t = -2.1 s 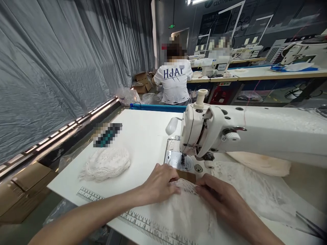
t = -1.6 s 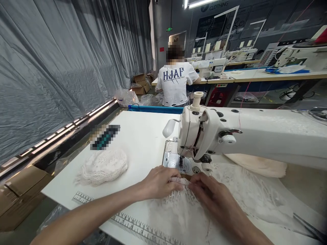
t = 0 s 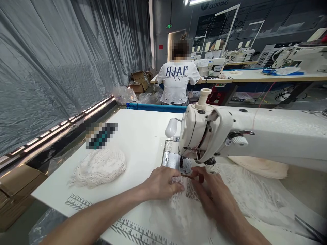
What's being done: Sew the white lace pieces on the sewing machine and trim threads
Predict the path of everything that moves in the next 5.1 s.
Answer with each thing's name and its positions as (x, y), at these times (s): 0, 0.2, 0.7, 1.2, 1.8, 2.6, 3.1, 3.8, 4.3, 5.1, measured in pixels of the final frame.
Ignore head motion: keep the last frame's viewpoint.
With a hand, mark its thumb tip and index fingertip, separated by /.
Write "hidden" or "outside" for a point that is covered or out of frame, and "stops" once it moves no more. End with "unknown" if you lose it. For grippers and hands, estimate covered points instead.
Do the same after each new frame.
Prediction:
white lace piece: (181, 210) (176, 207) (181, 195) (181, 174) (179, 168) (179, 167) (181, 166) (181, 163) (181, 163) (180, 160)
left hand: (186, 188)/(174, 188) (185, 183)/(174, 185) (174, 178)/(179, 181) (180, 169)/(177, 168) (171, 170)/(172, 178) (174, 177)/(177, 181) (179, 180)/(181, 178) (178, 176)/(181, 174) (176, 176)/(179, 176) (178, 179)/(177, 172)
right hand: (197, 180)/(191, 175) (192, 194)/(186, 195) (190, 192)/(184, 185) (186, 193)/(184, 172) (192, 183)/(183, 183) (188, 186)/(183, 188) (189, 183)/(185, 174) (201, 178)/(197, 181) (199, 178)/(194, 178) (200, 180)/(193, 175)

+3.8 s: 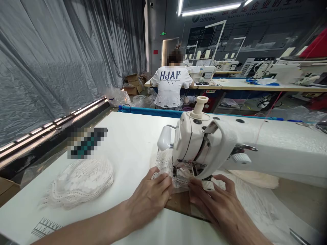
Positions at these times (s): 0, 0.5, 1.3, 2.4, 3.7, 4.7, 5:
white lace piece: (175, 174) (175, 173) (172, 170) outside outside (151, 189) (147, 185)
left hand: (171, 188)/(175, 186) (169, 189)/(172, 189) (172, 192)/(170, 183) outside outside (162, 159)/(163, 167) (171, 189)/(169, 190)
right hand: (196, 192)/(191, 194) (194, 193)/(188, 191) (194, 194)/(187, 186) outside outside (177, 212)/(169, 193) (196, 201)/(176, 190)

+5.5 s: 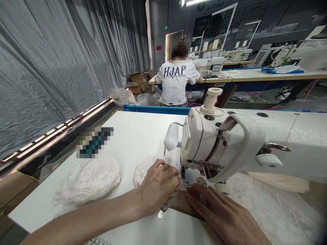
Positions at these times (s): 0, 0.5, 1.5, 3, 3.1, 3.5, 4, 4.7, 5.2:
white lace piece: (156, 177) (162, 167) (163, 165) (253, 213) (264, 219) (282, 225) stops
white lace piece: (276, 212) (276, 212) (276, 212) hidden hidden outside outside (187, 226) (183, 212)
left hand: (179, 184)/(178, 184) (184, 176)/(179, 178) (178, 182)/(181, 187) unknown

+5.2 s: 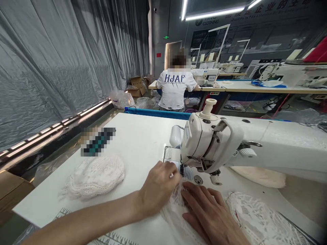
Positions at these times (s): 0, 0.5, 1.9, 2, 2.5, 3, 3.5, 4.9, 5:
white lace piece: (181, 208) (184, 182) (183, 179) (183, 179) (182, 177) (182, 176) (184, 176) (181, 167) (180, 165)
right hand: (185, 208)/(181, 193) (193, 182)/(186, 173) (191, 188)/(188, 187) (192, 190)/(187, 187) (197, 197)/(186, 196) (197, 201)/(185, 195) (194, 197)/(187, 191) (193, 192)/(187, 181) (192, 192)/(187, 178)

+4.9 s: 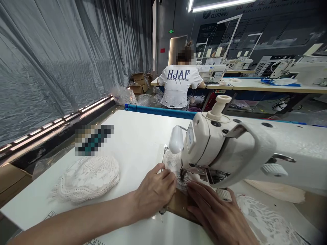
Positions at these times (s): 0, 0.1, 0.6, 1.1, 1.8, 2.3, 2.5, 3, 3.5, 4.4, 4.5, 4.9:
white lace piece: (181, 171) (180, 170) (177, 171) (166, 197) (157, 219) (147, 225) (146, 225) (151, 218) (157, 180) (161, 168) stops
left hand: (172, 183)/(175, 183) (172, 181)/(175, 180) (166, 177)/(166, 185) (151, 223)/(153, 234) (166, 209)/(191, 205) (170, 193)/(175, 187) (167, 192)/(175, 187) (165, 180)/(176, 173) (173, 179)/(174, 182) (174, 191)/(180, 195) (174, 192)/(180, 196) (174, 190)/(179, 192)
right hand: (194, 202)/(187, 188) (193, 201)/(187, 185) (188, 208)/(186, 190) (202, 225)/(187, 220) (204, 244)/(183, 226) (199, 221)/(183, 219) (197, 222)/(181, 218) (195, 223)/(178, 214) (186, 215)/(181, 199) (188, 218)/(180, 198) (188, 217)/(180, 197) (187, 216)/(180, 195)

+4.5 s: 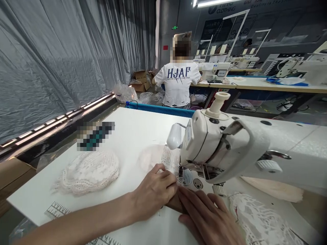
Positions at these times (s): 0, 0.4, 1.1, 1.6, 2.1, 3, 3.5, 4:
white lace piece: (159, 163) (160, 163) (159, 156) (151, 192) outside outside outside outside
left hand: (172, 188)/(177, 192) (172, 186)/(177, 188) (175, 185)/(176, 181) (119, 200)/(132, 204) outside unknown
right hand: (184, 211)/(178, 193) (184, 211)/(178, 191) (186, 204)/(179, 188) outside/(142, 221) outside outside unknown

